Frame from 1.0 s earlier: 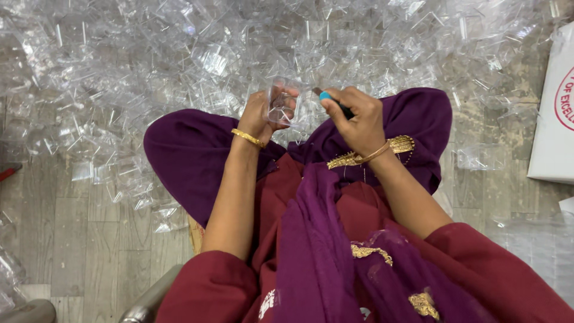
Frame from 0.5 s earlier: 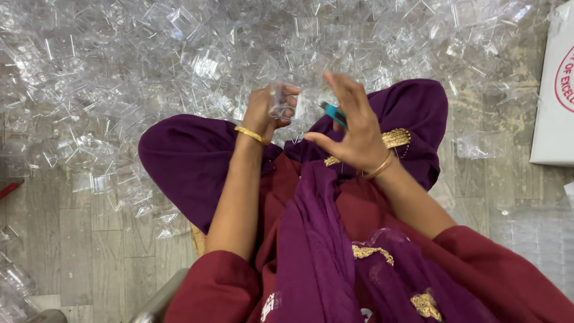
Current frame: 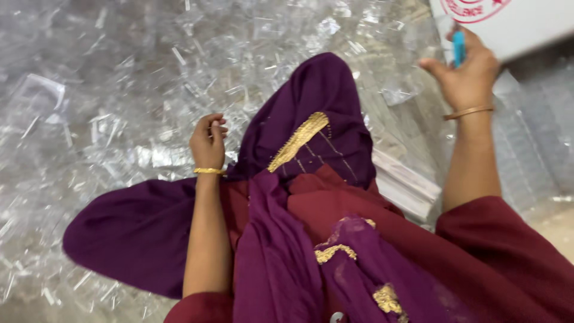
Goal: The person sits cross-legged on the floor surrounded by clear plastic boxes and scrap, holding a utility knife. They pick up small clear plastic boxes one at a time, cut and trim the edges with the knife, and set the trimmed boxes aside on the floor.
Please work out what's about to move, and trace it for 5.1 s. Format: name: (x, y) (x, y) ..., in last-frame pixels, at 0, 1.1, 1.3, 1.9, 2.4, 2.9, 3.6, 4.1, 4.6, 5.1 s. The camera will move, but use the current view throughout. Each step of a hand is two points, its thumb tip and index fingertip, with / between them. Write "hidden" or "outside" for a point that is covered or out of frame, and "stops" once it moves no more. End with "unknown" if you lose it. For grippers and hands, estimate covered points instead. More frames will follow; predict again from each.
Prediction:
blue and black utility knife: (458, 47) (433, 50) (429, 45) (310, 115) (288, 146) (295, 136) (301, 122) (291, 131) (295, 123) (277, 164)
small clear plastic box: hidden (410, 37) (392, 13) (262, 119) (253, 122) (252, 128) (255, 118) (256, 122) (243, 122) (248, 113)
left hand: (215, 120)/(219, 114) (225, 117)/(232, 112) (248, 92)/(260, 85) (236, 97)/(251, 103) (223, 103)/(241, 106) (224, 102)/(244, 105) (227, 111)/(233, 88) (220, 101)/(241, 98) (204, 106)/(220, 98) (207, 96)/(223, 89)
right hand: (420, 65)/(453, 36) (419, 22)/(422, 19) (405, 26)/(410, 23) (300, 114)/(294, 103) (277, 149)/(271, 145) (268, 164)/(278, 105) (283, 130)/(280, 84) (274, 141)/(261, 115) (283, 121)/(272, 110) (267, 166)/(261, 158)

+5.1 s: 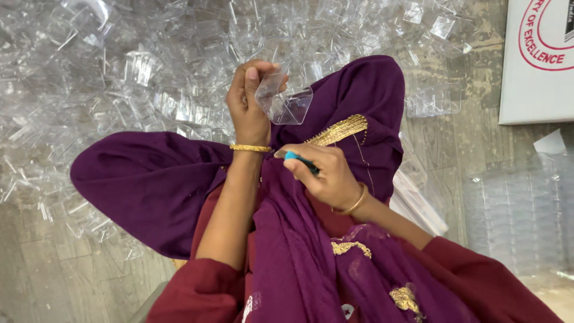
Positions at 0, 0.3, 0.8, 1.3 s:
blue and black utility knife: (299, 161) (368, 129) (449, 93) outside
small clear plastic box: (284, 99) (340, 92) hidden hidden
left hand: (250, 70)/(267, 67) (307, 78)/(315, 63) (295, 78)/(300, 65) (292, 55)/(303, 47)
right hand: (289, 159)/(284, 149) (344, 118)/(343, 110) (441, 95)/(452, 86) outside/(433, 1)

